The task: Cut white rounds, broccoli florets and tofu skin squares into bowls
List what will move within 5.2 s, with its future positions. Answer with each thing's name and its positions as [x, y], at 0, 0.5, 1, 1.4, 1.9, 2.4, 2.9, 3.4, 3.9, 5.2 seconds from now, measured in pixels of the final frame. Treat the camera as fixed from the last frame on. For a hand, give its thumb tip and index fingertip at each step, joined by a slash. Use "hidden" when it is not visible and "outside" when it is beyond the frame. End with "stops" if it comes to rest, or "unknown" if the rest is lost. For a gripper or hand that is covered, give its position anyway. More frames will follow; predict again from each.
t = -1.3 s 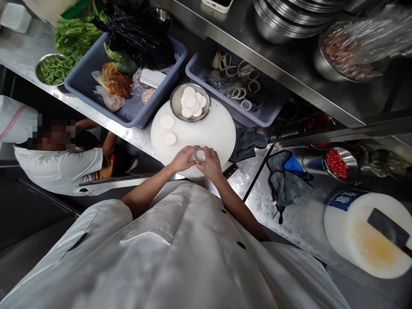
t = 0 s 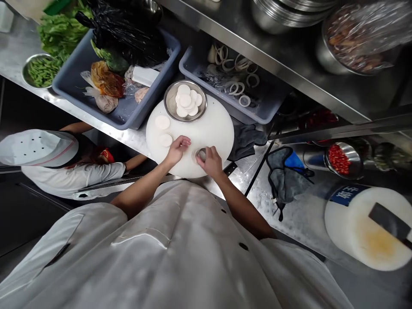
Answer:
metal ring cutter: [202, 155] [217, 166] [223, 161] [185, 106] [193, 127] [201, 146] [208, 163] [209, 163] [209, 162] [198, 154]
white round slice: hidden [209, 165] [217, 159] hidden hidden hidden hidden hidden hidden hidden
white round slice: [162, 122] [162, 122] [162, 122] [162, 122] [162, 123] [161, 123] [161, 124] [169, 139] [197, 156] [198, 156]
left hand: [187, 148]/[192, 141] [211, 176]/[213, 157] [233, 119]/[229, 105] [189, 109]/[190, 101] [184, 107]/[183, 102] [187, 110]/[186, 96] [160, 136]/[169, 121] [170, 147]/[171, 131] [196, 164]/[199, 150] [195, 163]/[196, 143]
right hand: [196, 156]/[202, 151] [221, 161]/[217, 162] [216, 162]/[225, 155] [185, 118]/[183, 106] [173, 118]/[176, 105] [175, 114]/[178, 104] [205, 164]/[208, 153] [206, 165]/[210, 154] [205, 166]/[210, 153] [193, 161]/[201, 146]

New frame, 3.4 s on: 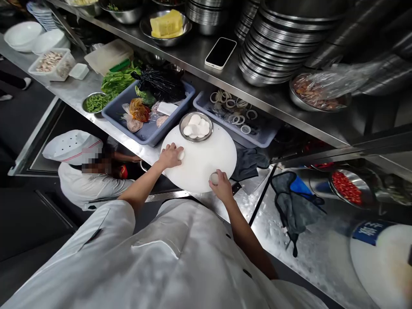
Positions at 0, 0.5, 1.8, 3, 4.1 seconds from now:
metal ring cutter: [214, 179] [214, 178] [204, 170] [205, 168] [220, 181]
white round slice: [180, 154] [203, 171] [204, 172] hidden [215, 176]
left hand: [180, 162]/[183, 149] [202, 178]/[205, 167] [200, 178]/[203, 160] [202, 162]/[205, 162] [212, 184]/[223, 173]
right hand: [211, 181]/[215, 171] [210, 181]/[215, 170] [199, 175]/[207, 162] [197, 175]/[204, 169] [219, 177]/[218, 175]

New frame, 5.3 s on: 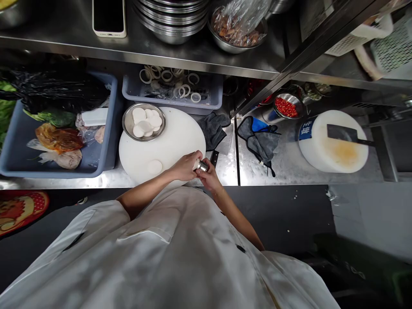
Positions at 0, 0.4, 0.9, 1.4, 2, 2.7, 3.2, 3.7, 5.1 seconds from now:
metal ring cutter: [203, 167] [206, 165] [197, 153] [182, 157] [162, 145] [157, 139] [182, 161] [172, 163] [181, 165]
white round slice: [197, 165] [198, 165] hidden hidden [164, 144] hidden hidden hidden hidden
white round slice: [154, 167] [154, 167] [154, 167] [154, 167] [154, 167] [154, 167] [174, 163] [175, 164] [177, 166]
left hand: [196, 173]/[201, 162] [189, 143]/[194, 135] [160, 137]/[165, 146] [78, 185]/[122, 168] [164, 147]/[162, 137] [153, 145]/[150, 135] [177, 172]/[174, 152] [173, 170]/[171, 154] [181, 175]/[177, 161]
right hand: [196, 171]/[203, 167] [203, 169]/[206, 163] [194, 157]/[201, 152] [180, 160]/[187, 152] [164, 148]/[161, 138] [160, 145]/[161, 132] [180, 167]/[184, 150] [173, 169]/[173, 153] [183, 157]/[183, 159]

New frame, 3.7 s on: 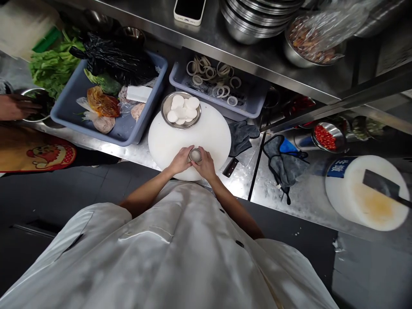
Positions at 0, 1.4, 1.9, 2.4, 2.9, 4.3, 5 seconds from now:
metal ring cutter: [195, 155] [206, 160] [216, 154] [169, 110] [205, 142] stops
steel bowl of white rounds: [181, 110] [181, 110] [181, 110] [181, 110] [182, 111] [176, 159] [179, 160]
shallow steel bowl: outside outside outside outside outside outside [191, 122]
white round slice: [195, 157] [199, 160] [211, 155] hidden hidden hidden hidden
left hand: [191, 162]/[195, 146] [201, 169]/[199, 155] [209, 126]/[209, 120] [171, 105]/[169, 107] [166, 112]/[165, 108] [178, 169]/[182, 160] [166, 165]/[165, 159]
right hand: [192, 161]/[197, 146] [209, 153]/[206, 155] [206, 153]/[215, 147] [167, 115]/[167, 103] [201, 143]/[216, 135] [252, 23]/[250, 19] [186, 161]/[177, 155]

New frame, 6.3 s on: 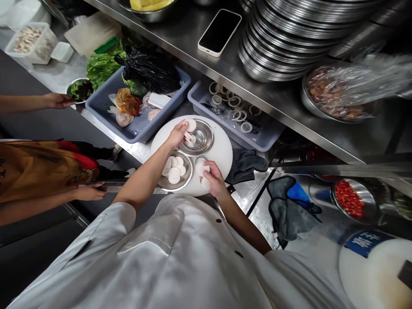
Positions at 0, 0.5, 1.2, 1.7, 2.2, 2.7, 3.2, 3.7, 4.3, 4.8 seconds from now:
left hand: [189, 119]/[192, 125] [182, 115]/[185, 120] [196, 143]/[196, 141] [191, 169]/[191, 157] [189, 135]/[191, 129] [163, 174]/[174, 164] [162, 174]/[172, 169] [170, 172]/[167, 160] [179, 179]/[178, 165] [177, 176]/[174, 163]
right hand: [204, 171]/[205, 167] [206, 170]/[206, 169] [205, 171]/[207, 164] [185, 171]/[190, 162] [204, 162]/[211, 161] [174, 176]/[174, 164] [181, 178]/[176, 171] [193, 147]/[198, 143] [169, 176]/[175, 167] [176, 167]/[181, 158]

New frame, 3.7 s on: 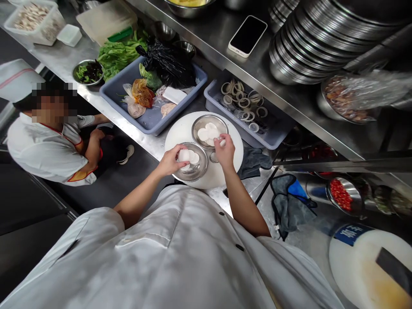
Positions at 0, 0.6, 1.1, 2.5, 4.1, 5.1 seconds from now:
steel bowl of white rounds: [190, 161] [190, 161] [190, 161] [187, 163] [172, 129] [181, 143]
shallow steel bowl: [210, 131] [210, 131] [210, 131] [209, 132] [190, 155] [264, 141]
left hand: [189, 162]/[186, 150] [197, 169]/[196, 156] [195, 166]/[192, 154] [177, 169]/[174, 163] [159, 132]/[157, 127] [176, 143]/[172, 136]
right hand: [213, 139]/[216, 136] [192, 164]/[194, 157] [198, 156]/[200, 149] [220, 137]/[226, 140] [192, 163]/[195, 167] [276, 157]/[275, 167]

